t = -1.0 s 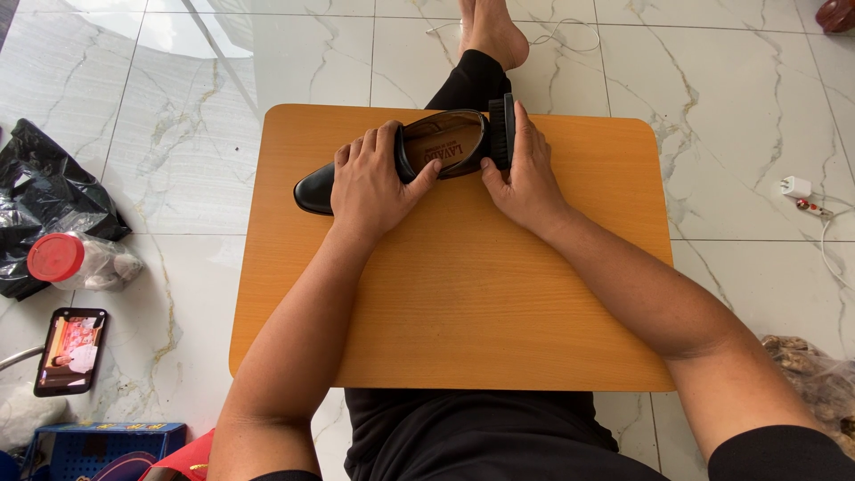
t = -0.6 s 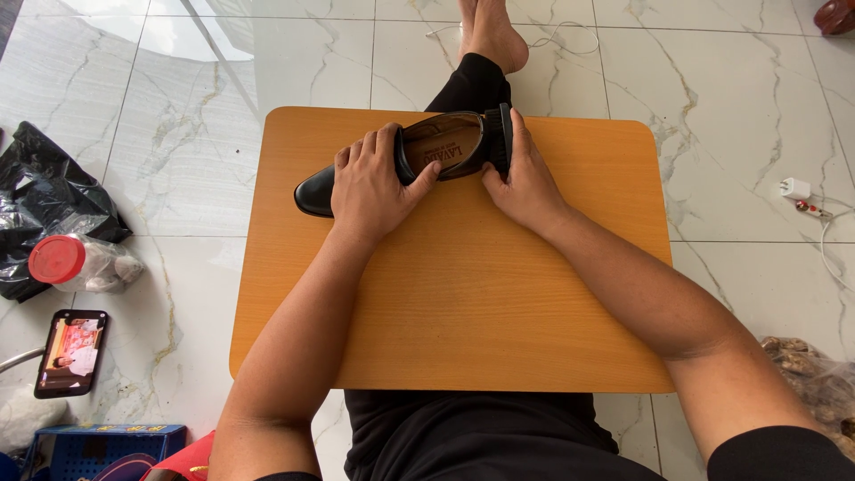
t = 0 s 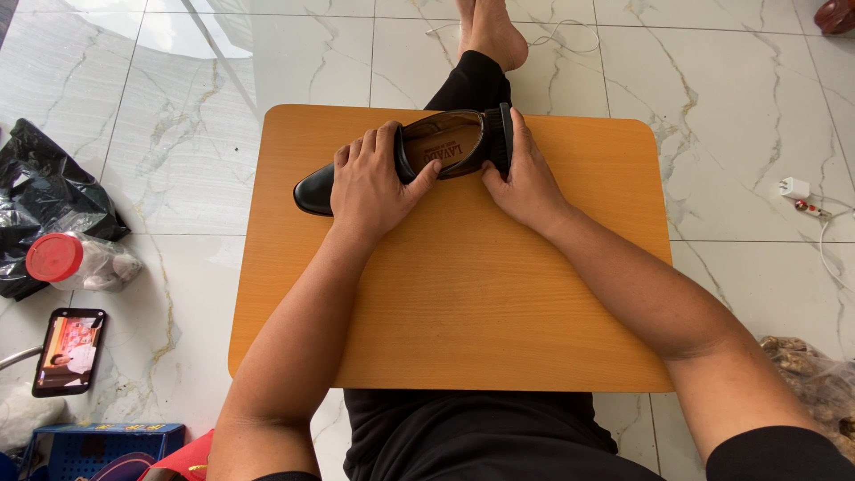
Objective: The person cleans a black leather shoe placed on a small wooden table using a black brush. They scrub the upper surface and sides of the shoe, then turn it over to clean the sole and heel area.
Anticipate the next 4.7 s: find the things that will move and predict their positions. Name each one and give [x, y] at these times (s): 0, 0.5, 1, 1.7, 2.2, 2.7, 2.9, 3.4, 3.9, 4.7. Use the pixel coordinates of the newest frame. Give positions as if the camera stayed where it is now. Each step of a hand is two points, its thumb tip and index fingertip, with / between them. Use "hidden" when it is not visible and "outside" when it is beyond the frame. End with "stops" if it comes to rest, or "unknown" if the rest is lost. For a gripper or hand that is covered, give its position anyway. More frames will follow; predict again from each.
black leather shoe: [399, 162] [400, 163] [400, 164] [400, 167] [400, 167] [406, 174] [410, 181] [424, 185] [419, 189] [435, 180]
black shoe brush: [498, 138] [500, 139] [501, 140] [504, 143] [507, 134] [492, 137] [495, 146] [511, 125] [501, 139] [467, 161]
left hand: [440, 163]/[394, 130] [440, 165]/[394, 130] [439, 164]/[393, 130] [439, 165]/[394, 131] [444, 170]/[396, 128] [426, 200]/[387, 145] [435, 200]/[391, 159] [442, 186]/[398, 172] [426, 181]/[398, 152] [423, 162]/[415, 178]
right hand: [492, 166]/[515, 108] [492, 166]/[515, 110] [491, 166]/[514, 111] [497, 160]/[512, 126] [512, 151]/[514, 110] [484, 157]/[497, 123] [478, 168]/[488, 135] [500, 146]/[501, 115] [486, 169]/[484, 144] [462, 197]/[456, 169]

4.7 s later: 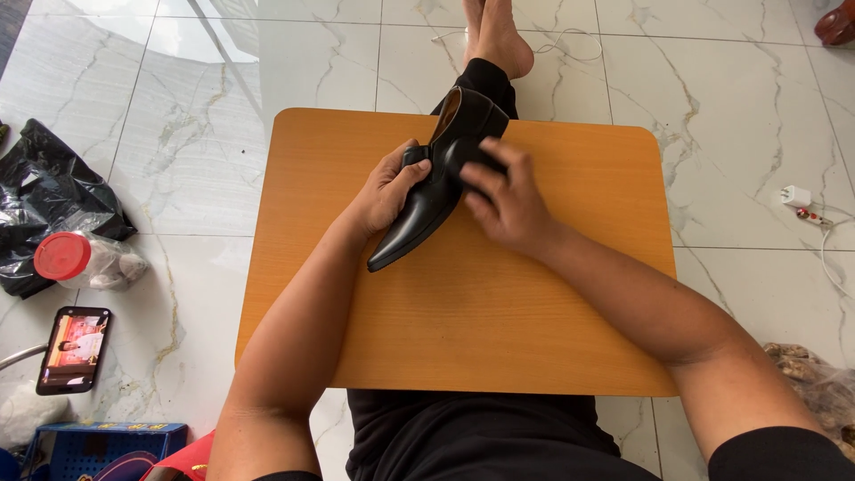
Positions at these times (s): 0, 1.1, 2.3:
black leather shoe: [441, 180] [448, 203] [448, 204]
black shoe brush: [473, 163] [499, 164] [478, 209]
left hand: [430, 163]/[422, 179] [447, 180]/[422, 208] [443, 182]/[417, 205]
right hand: [468, 198]/[462, 170] [489, 192]/[481, 162] [480, 242]/[469, 210]

